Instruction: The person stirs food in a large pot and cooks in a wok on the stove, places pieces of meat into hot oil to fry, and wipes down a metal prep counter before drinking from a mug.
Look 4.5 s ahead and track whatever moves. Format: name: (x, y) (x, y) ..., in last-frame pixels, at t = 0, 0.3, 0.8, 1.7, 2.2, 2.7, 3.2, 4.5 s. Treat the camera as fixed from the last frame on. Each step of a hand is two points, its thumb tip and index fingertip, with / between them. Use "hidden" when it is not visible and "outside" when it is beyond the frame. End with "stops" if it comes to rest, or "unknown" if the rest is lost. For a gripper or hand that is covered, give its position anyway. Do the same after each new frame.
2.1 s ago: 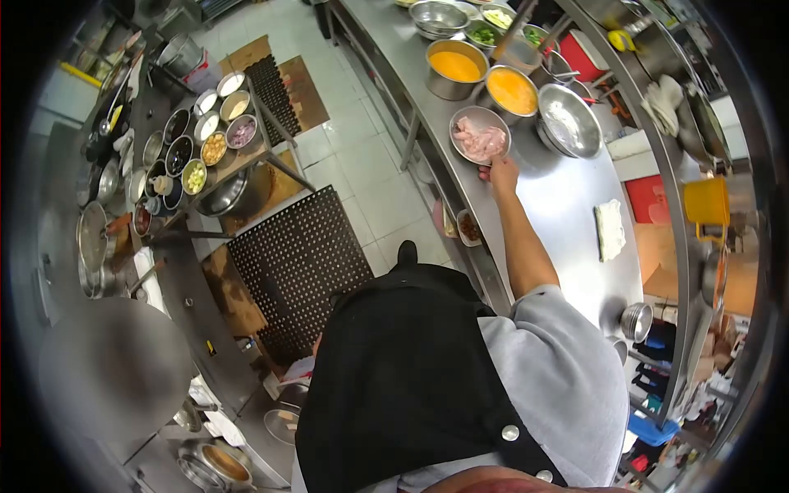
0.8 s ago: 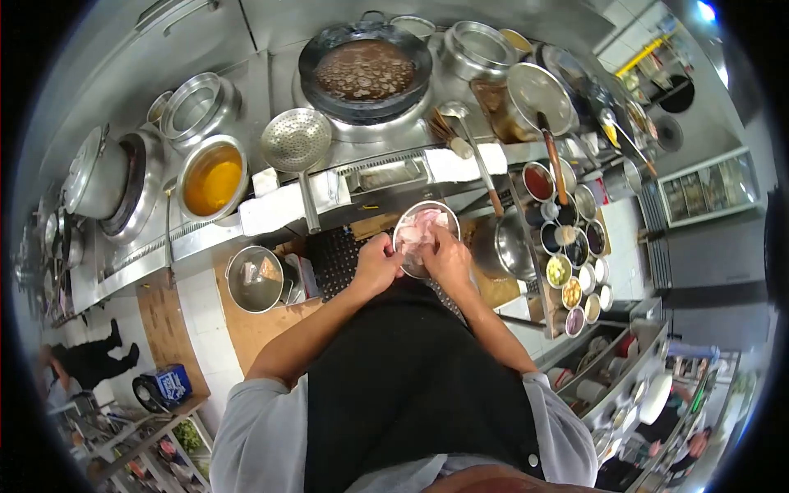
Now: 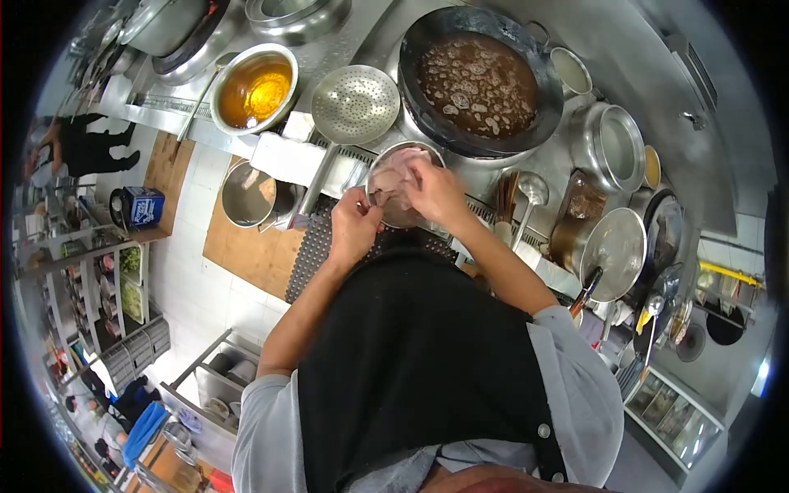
small steel bowl: (404, 184) (388, 190) (369, 224) (359, 244) (373, 221) (359, 201) (377, 226) (378, 217)
raw meat slice: hidden (408, 191) (453, 159) hidden hidden hidden hidden hidden
raw meat slice: hidden hidden hidden (380, 223) (468, 159) hidden hidden hidden
left hand: (376, 203)/(368, 207) (363, 209)/(354, 215) (347, 238)/(332, 246) (343, 251)/(326, 262) (355, 236)/(341, 243) (339, 221)/(329, 229) (353, 234)/(342, 240) (355, 232)/(344, 236)
right hand: (407, 179)/(411, 161) (413, 194)/(410, 173) (465, 157)/(469, 147) (393, 225)/(385, 217) (476, 159)/(479, 150) (421, 124)/(417, 119) (398, 217)/(406, 212) (396, 215)/(394, 201)

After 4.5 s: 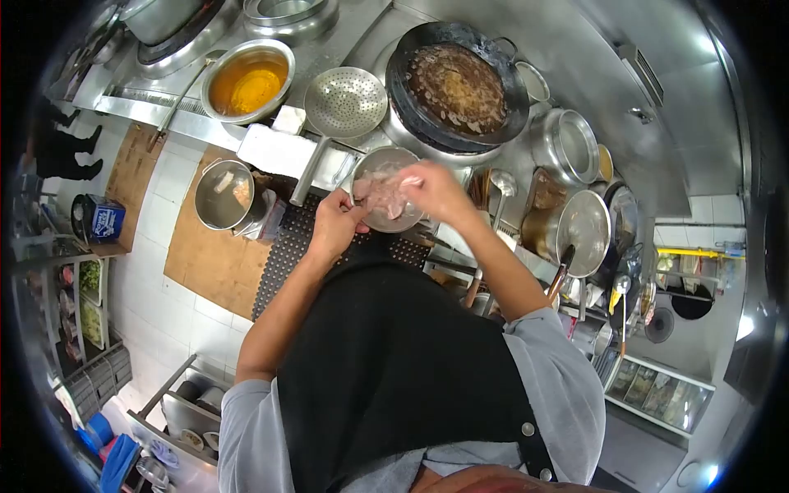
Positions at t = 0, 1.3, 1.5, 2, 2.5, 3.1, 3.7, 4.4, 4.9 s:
small steel bowl: (388, 189) (399, 191) (388, 176) (388, 177) (389, 190) (368, 168) (399, 193) (391, 157) (391, 152)
raw meat slice: hidden (419, 158) (472, 114) hidden hidden hidden hidden hidden hidden
raw meat slice: hidden hidden hidden hidden hidden hidden hidden (376, 162) (394, 133)
left hand: (364, 205)/(354, 209) (372, 208)/(361, 208) (364, 196)/(354, 199) (362, 197)/(350, 199) (364, 206)/(356, 208) (347, 191)/(338, 195) (372, 212)/(362, 214) (370, 178)/(361, 180) (368, 173)/(360, 175)
right hand: (407, 185)/(403, 173) (432, 152)/(430, 152) (474, 108)/(476, 111) (377, 192)/(373, 187) (461, 116)/(464, 111) (386, 154)/(383, 148) (393, 195)/(392, 186) (383, 163)/(384, 155) (403, 128)/(406, 128)

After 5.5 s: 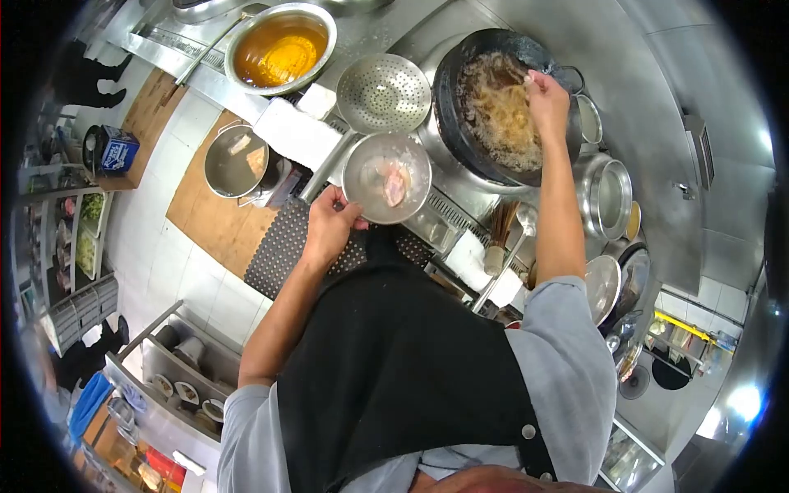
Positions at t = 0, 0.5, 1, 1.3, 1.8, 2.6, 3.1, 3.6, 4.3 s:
small steel bowl: (386, 177) (397, 222) (404, 237) (417, 212) (403, 180) (170, 296) (205, 465) hidden hidden
raw meat slice: (394, 186) (384, 270) (394, 282) (409, 236) (549, 146) hidden hidden hidden hidden
left hand: (358, 201)/(351, 203) (365, 233)/(355, 235) (368, 248)/(359, 246) (381, 231)/(374, 228) (374, 202)/(365, 204) (169, 318)/(170, 318) (211, 465)/(212, 463) (239, 305)/(237, 293) (513, 378)/(506, 363)
right hand: (530, 75)/(529, 71) (387, 223)/(398, 217) (395, 229)/(403, 229) (390, 210)/(396, 201) (540, 144)/(543, 147) (419, 213)/(412, 197) (222, 220)/(222, 204) (296, 259)/(293, 245) (516, 459)/(518, 453)

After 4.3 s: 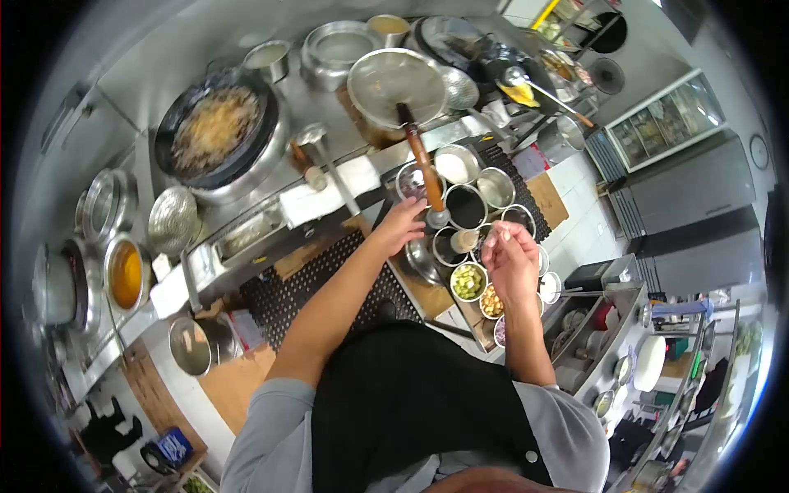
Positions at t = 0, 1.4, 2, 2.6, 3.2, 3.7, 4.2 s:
mesh strainer with wooden handle: (397, 90) (204, 109) (213, 82) (192, 105) (238, 118) (398, 92) (397, 90)
left hand: (421, 197)/(417, 199) (186, 202)/(189, 200) (194, 167)/(198, 176) (180, 193)/(185, 192) (197, 246)/(202, 238) (396, 173)/(396, 171) (314, 243)/(306, 231)
right hand: (504, 228)/(496, 223) (335, 47)/(338, 49) (347, 56)/(351, 54) (321, 95)/(323, 94) (348, 169)/(354, 173) (374, 235)/(382, 221) (343, 211)/(349, 212)

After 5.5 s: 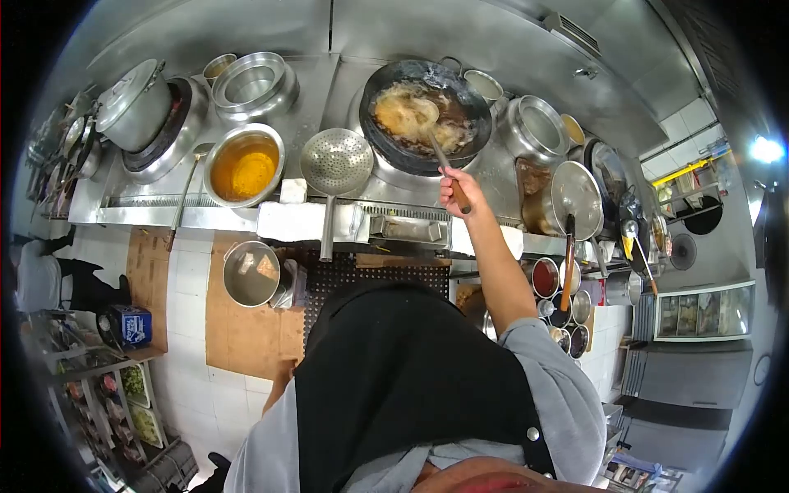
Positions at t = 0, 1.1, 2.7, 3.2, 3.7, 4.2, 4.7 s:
long steel ladle: (440, 153) (454, 171) hidden hidden hidden hidden hidden
left hand: (296, 351)/(296, 358) (305, 340)/(307, 344) (325, 462)/(322, 459) outside outside outside outside
right hand: (448, 164)/(446, 167) (456, 215)/(460, 189) (433, 304)/(437, 287) (375, 354)/(375, 348) (303, 392)/(305, 389) (258, 462)/(262, 457) outside

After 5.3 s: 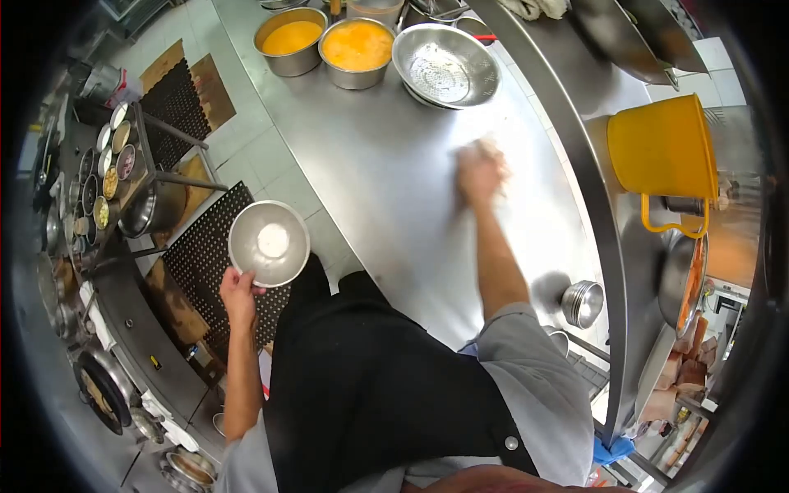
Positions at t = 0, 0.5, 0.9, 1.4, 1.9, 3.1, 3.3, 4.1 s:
small steel bowl: (269, 243) (227, 241) (228, 223) (252, 255) (234, 253) (402, 159) stops
white wiping cloth: (486, 170) (511, 254) (469, 304) (520, 118) (362, 124) (466, 328) (490, 314) (456, 337)
left hand: (253, 265)/(251, 269) (214, 263)/(212, 266) (214, 244)/(211, 248) (238, 275)/(236, 279) (217, 274)/(216, 277) (294, 243)/(296, 229) (274, 305)/(273, 294) (655, 326)/(661, 262)
right hand: (463, 154)/(489, 143) (497, 242)/(513, 238) (458, 290)/(484, 282) (508, 110)/(524, 104) (339, 122)/(350, 101) (455, 312)/(479, 306) (480, 296)/(499, 288) (436, 327)/(458, 312)

